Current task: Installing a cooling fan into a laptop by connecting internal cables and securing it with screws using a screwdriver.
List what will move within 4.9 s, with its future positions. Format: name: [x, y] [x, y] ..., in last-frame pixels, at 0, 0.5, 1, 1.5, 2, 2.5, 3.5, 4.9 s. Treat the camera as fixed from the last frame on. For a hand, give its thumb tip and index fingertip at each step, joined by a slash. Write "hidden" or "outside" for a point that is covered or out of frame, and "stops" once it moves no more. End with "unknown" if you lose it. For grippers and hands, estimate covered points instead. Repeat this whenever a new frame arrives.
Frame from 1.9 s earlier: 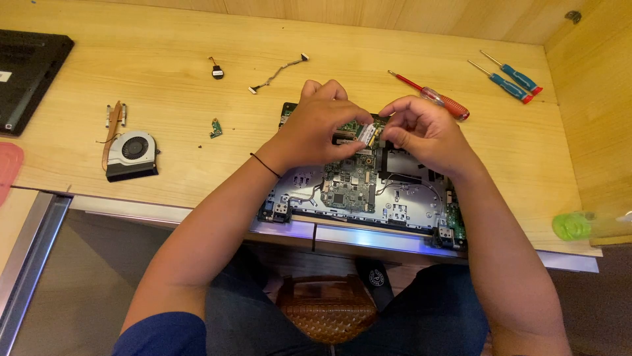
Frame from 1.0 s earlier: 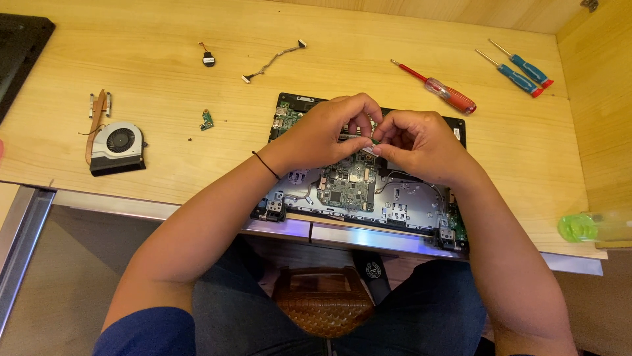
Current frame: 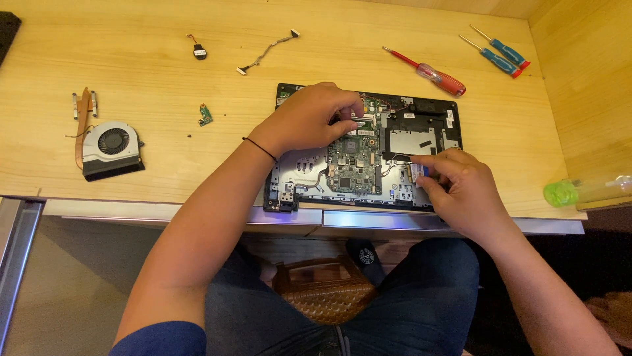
small wireless card with white label: [417, 174] [411, 181] [401, 175] [410, 168] [419, 158] [408, 152] [401, 178] [462, 121]
left hand: [352, 128]/[355, 120] [355, 130]/[360, 125] [355, 133]/[359, 126] [351, 132]/[354, 125] [350, 132]/[354, 123] [350, 133]/[353, 123] [350, 134]/[357, 125] [384, 179]/[384, 164]
right hand: [422, 180]/[414, 161] [414, 189]/[409, 168] [405, 184]/[400, 163] [412, 178]/[411, 156] [423, 169]/[416, 150] [411, 161]/[404, 142] [401, 188]/[402, 168] [457, 128]/[467, 109]

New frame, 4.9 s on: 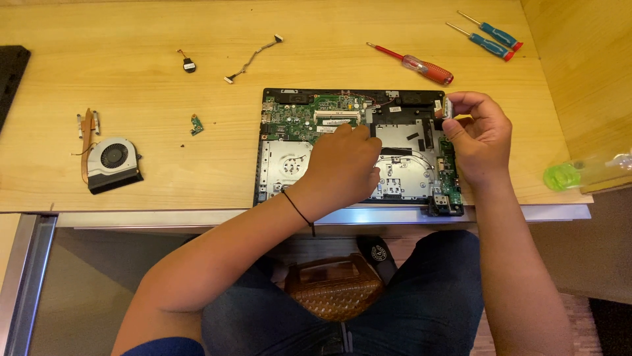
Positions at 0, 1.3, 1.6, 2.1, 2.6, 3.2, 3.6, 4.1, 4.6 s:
small wireless card with white label: [447, 109] [386, 171] [413, 157] [414, 157] [416, 157] [400, 170] [379, 175] [416, 154] [419, 152]
left hand: [372, 173]/[372, 158] [362, 153]/[364, 152] [369, 172]/[375, 174] [374, 163]/[372, 163] [377, 159]/[387, 147] [365, 142]/[379, 139] [361, 149]/[368, 151] [373, 169]/[379, 161] [375, 177]/[385, 171]
right hand: [442, 116]/[451, 97] [389, 179]/[392, 168] [411, 169]/[421, 157] [414, 165]/[426, 158] [418, 164]/[425, 156] [402, 178]/[408, 171] [384, 181]/[385, 178] [422, 161]/[426, 153] [423, 159]/[426, 151]

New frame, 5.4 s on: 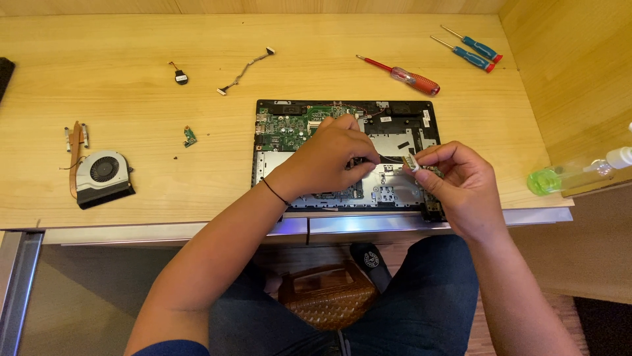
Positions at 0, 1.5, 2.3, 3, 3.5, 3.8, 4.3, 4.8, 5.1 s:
small wireless card with white label: [411, 163] [370, 181] stops
left hand: [374, 169]/[375, 167] [356, 173]/[363, 160] [355, 171]/[364, 160] [354, 170]/[363, 160] [356, 173]/[365, 160] [356, 172]/[365, 159] [356, 177]/[366, 161] stops
right hand: [415, 173]/[423, 164] [375, 187]/[380, 190] [377, 186]/[381, 188] [377, 186]/[381, 189] [378, 182]/[381, 187] [376, 182]/[380, 187] [377, 184]/[382, 189] stops

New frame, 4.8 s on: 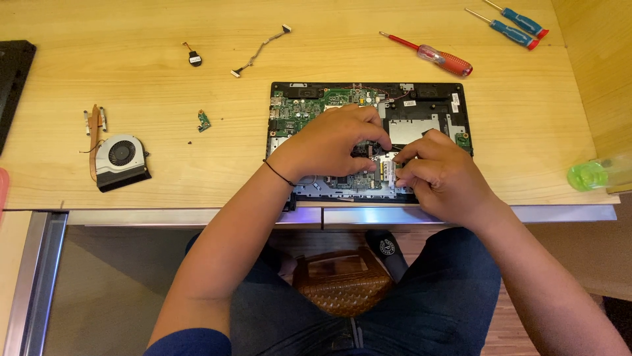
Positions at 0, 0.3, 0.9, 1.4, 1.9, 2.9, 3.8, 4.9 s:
right hand: [395, 172]/[402, 182] [395, 171]/[403, 181] [398, 172]/[402, 183] [396, 173]/[402, 182] [396, 170]/[402, 181] [395, 171]/[403, 180] [401, 169]/[404, 156] [397, 182]/[403, 163]

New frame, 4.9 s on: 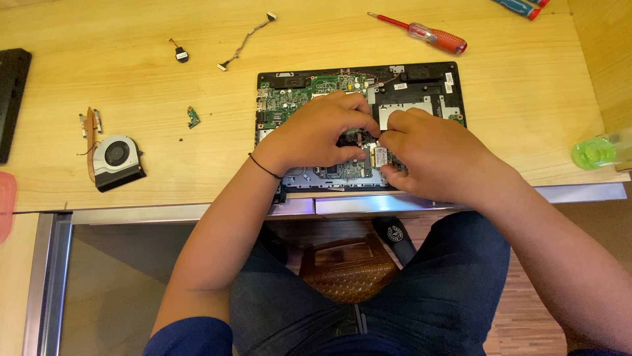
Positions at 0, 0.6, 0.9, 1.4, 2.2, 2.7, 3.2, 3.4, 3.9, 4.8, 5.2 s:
red screwdriver: [422, 33] [422, 33] [422, 33] [422, 33] [422, 33] [421, 34] [441, 16] [458, 6] outside [477, 265] [476, 279]
left hand: [366, 156]/[376, 137] [365, 156]/[376, 137] [366, 156]/[377, 137] [365, 157]/[375, 138] [363, 158]/[377, 143] [370, 176]/[380, 172] [363, 170]/[381, 171] [324, 166]/[353, 154] [176, 139]/[184, 142] [352, 251]/[356, 252] [363, 249]/[368, 252]
right hand: [387, 168]/[393, 148] [386, 170]/[386, 152] [388, 169]/[383, 151] [389, 170]/[386, 150] [397, 185]/[389, 177] [472, 57]/[452, 53] [444, 33]/[453, 21] [462, 16]/[473, 5] outside [491, 282]/[573, 276] [492, 298]/[575, 295]

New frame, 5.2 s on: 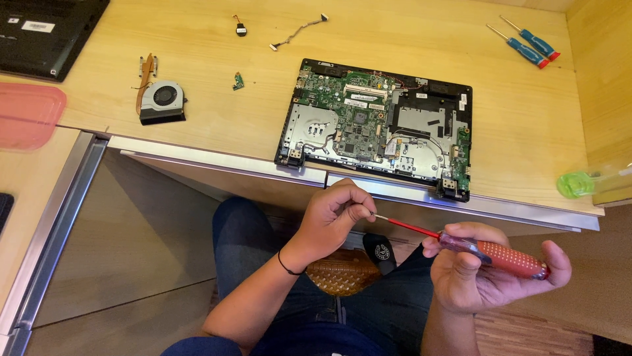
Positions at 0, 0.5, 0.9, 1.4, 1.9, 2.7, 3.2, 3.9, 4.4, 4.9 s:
small wireless card with white label: [392, 149] [392, 149] hidden hidden hidden [405, 151] [402, 149] hidden hidden hidden
red screwdriver: [459, 244] [457, 235] [482, 167] [524, 150] [521, 153] [525, 156] [524, 158] [523, 160] [517, 166] [478, 162]
left hand: [369, 205]/[371, 213] [374, 197]/[376, 202] [401, 150]/[400, 154] [395, 151]/[400, 156] [385, 146]/[389, 159] [398, 157]/[401, 160] [397, 158]/[402, 157] [393, 159]/[395, 159] stops
right hand: [471, 252]/[537, 251] [469, 239]/[535, 247] [492, 160]/[556, 156] [542, 142]/[589, 146] [536, 143]/[583, 145] [537, 146]/[586, 147] [536, 149]/[585, 149] [535, 151]/[583, 151] [526, 164]/[568, 155] [475, 163]/[522, 159]

